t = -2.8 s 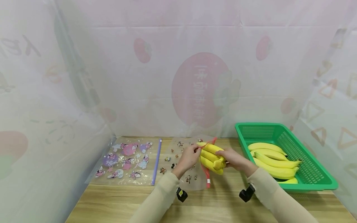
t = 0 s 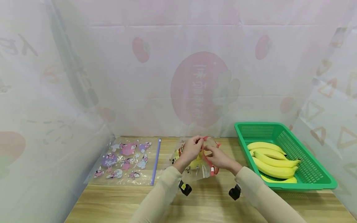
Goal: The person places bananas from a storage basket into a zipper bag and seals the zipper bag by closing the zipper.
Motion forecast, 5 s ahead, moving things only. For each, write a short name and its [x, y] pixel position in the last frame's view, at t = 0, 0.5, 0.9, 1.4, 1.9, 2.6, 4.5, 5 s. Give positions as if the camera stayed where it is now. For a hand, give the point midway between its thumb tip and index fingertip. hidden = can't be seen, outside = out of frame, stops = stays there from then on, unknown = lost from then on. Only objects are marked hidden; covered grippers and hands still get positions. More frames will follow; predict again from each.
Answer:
right hand: [197, 152] [196, 149] [195, 147] [199, 145] [199, 146] [221, 138] unknown

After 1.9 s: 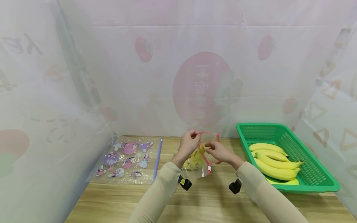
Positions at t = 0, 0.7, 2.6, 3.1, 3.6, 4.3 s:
single yellow banana: [278, 164] [278, 164] hidden hidden [266, 160] [264, 155]
right hand: [200, 146] [223, 139] unknown

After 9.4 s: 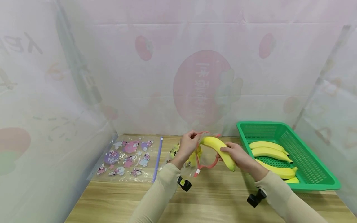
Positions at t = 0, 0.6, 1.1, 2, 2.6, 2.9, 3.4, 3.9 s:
single yellow banana: [220, 147] [211, 149] [208, 151] [204, 150] [202, 149] [200, 150] stops
right hand: [215, 147] [207, 146] [203, 148] [201, 147] [199, 148] [198, 145] [198, 147] [206, 148]

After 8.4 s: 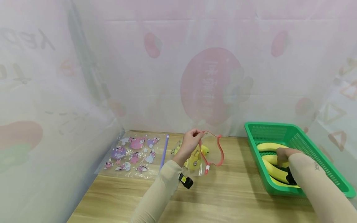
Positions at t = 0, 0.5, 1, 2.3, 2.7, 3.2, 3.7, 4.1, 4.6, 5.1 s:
single yellow banana: hidden hidden [282, 151] [272, 135] [271, 135] [259, 140] [249, 150] [241, 157] [232, 160] [223, 158]

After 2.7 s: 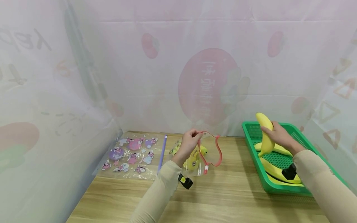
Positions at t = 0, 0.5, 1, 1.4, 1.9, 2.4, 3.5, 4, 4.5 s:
single yellow banana: [268, 134] [257, 140] [246, 149] [239, 156] [230, 159] [221, 157] [213, 155] [210, 153] [208, 152]
right hand: [259, 125] [247, 130] [233, 140] [225, 147] [219, 151] [210, 151] [203, 149] stops

